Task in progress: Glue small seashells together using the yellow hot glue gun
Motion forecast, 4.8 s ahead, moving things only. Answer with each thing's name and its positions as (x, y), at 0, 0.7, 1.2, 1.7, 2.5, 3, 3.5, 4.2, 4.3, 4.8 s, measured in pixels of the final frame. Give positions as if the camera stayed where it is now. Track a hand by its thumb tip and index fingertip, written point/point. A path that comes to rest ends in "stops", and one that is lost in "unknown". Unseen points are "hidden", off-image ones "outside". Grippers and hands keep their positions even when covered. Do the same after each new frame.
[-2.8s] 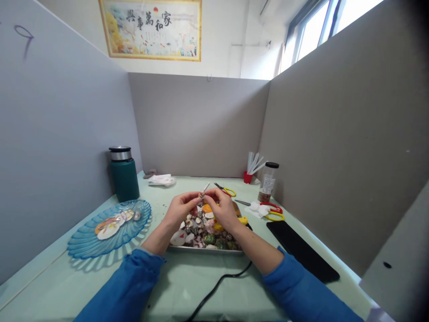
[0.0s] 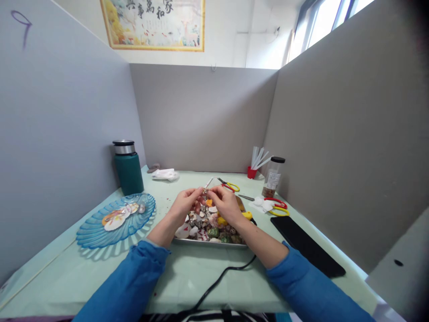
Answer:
left hand: (204, 189)/(206, 197) (204, 189)/(204, 192) (204, 190)/(204, 190) (201, 186)/(205, 189) stops

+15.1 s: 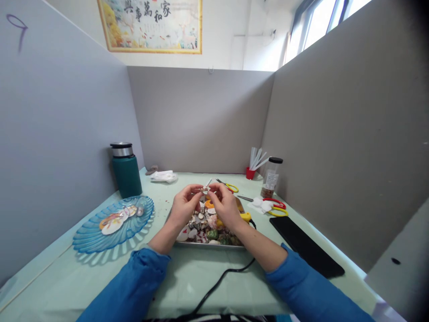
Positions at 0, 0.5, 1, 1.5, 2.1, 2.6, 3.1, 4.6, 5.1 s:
small speckled seashell cluster: (205, 191) (206, 191) (206, 190) (207, 192) (200, 188) stops
yellow hot glue gun: (231, 219) (231, 219) (231, 219) (231, 219) (231, 219) (224, 214) (225, 186) (221, 191) (220, 191)
right hand: (211, 192)/(209, 189) (211, 192)/(209, 194) (211, 191)/(210, 196) (210, 190)/(211, 194) (218, 203)/(220, 202) (230, 219)/(227, 209) (226, 197)/(225, 194) (222, 201)/(222, 196) (222, 201)/(224, 197)

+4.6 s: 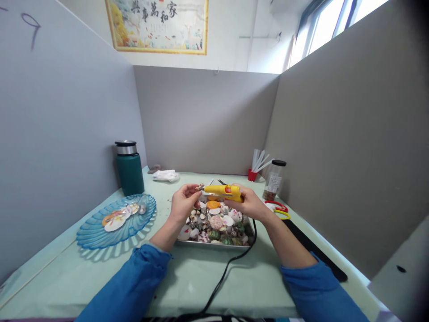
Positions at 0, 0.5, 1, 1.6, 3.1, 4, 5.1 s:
small speckled seashell cluster: (200, 187) (201, 187) (200, 186) (201, 186) (201, 187) (202, 189) (213, 195)
yellow hot glue gun: (225, 191) (224, 192) (224, 192) (224, 194) (223, 196) (225, 197) (227, 219)
left hand: (204, 192)/(199, 187) (205, 192)/(200, 188) (204, 192)/(199, 187) (204, 192)/(199, 188) (204, 191)/(198, 188) (203, 191)/(197, 187) (213, 198)/(210, 194)

